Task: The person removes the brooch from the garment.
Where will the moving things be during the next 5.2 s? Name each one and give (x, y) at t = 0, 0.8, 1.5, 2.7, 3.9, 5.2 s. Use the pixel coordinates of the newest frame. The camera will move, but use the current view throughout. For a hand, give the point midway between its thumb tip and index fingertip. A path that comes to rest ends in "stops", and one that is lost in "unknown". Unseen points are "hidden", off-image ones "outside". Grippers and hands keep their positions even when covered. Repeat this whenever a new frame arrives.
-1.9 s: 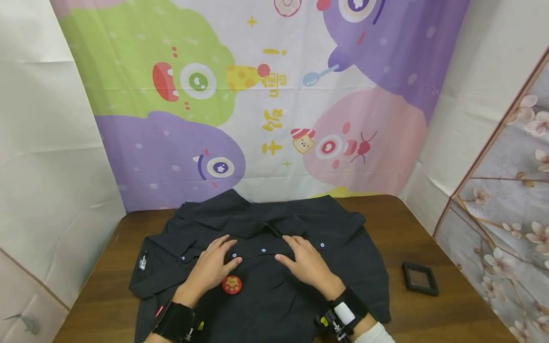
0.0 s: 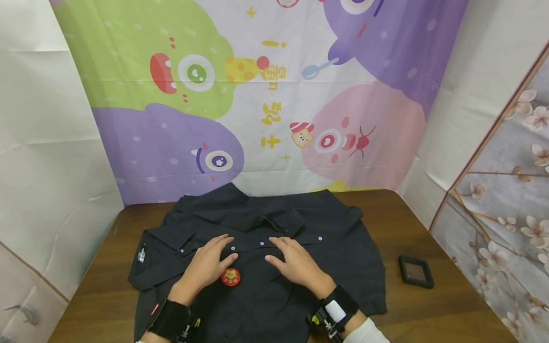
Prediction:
right hand: (265, 243) (262, 245) (258, 247) (252, 253) (248, 256) (244, 259)

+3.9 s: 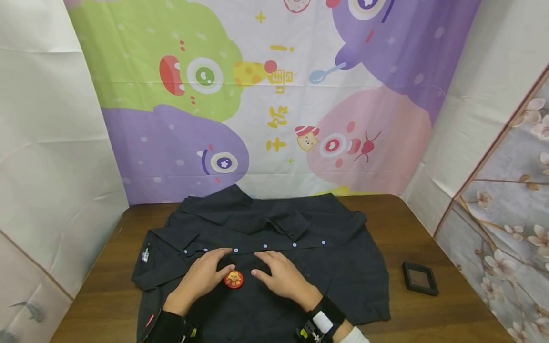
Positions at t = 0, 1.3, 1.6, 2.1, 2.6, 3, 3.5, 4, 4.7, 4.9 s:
right hand: (252, 258) (247, 261) (246, 263) (244, 264) (244, 265) (242, 266) (241, 267) (240, 266) (237, 268) (237, 269)

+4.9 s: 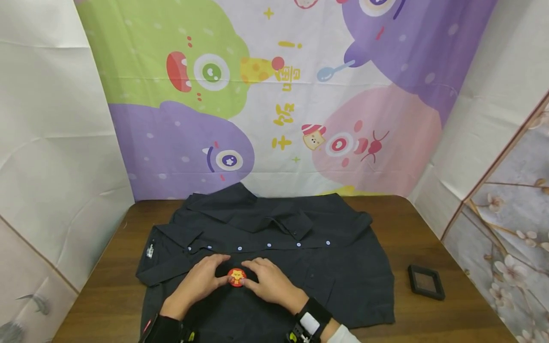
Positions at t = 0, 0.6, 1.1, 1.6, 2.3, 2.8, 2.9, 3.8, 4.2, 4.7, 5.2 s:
left hand: (231, 264) (232, 266) (232, 268) (231, 271) (232, 272) (232, 275) stops

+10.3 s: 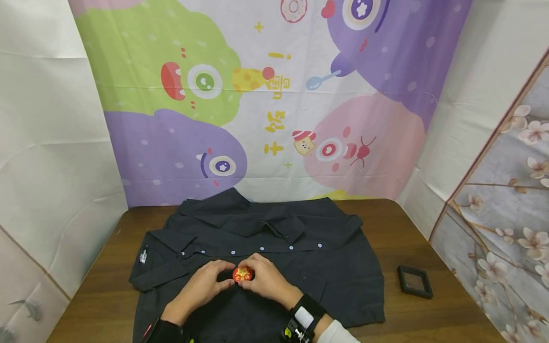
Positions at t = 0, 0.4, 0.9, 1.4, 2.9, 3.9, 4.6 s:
round red brooch: (243, 274) (244, 273) (244, 269) (244, 268) (244, 262) (245, 261) (249, 261)
left hand: (235, 270) (236, 268) (237, 265) (237, 264) (240, 259) stops

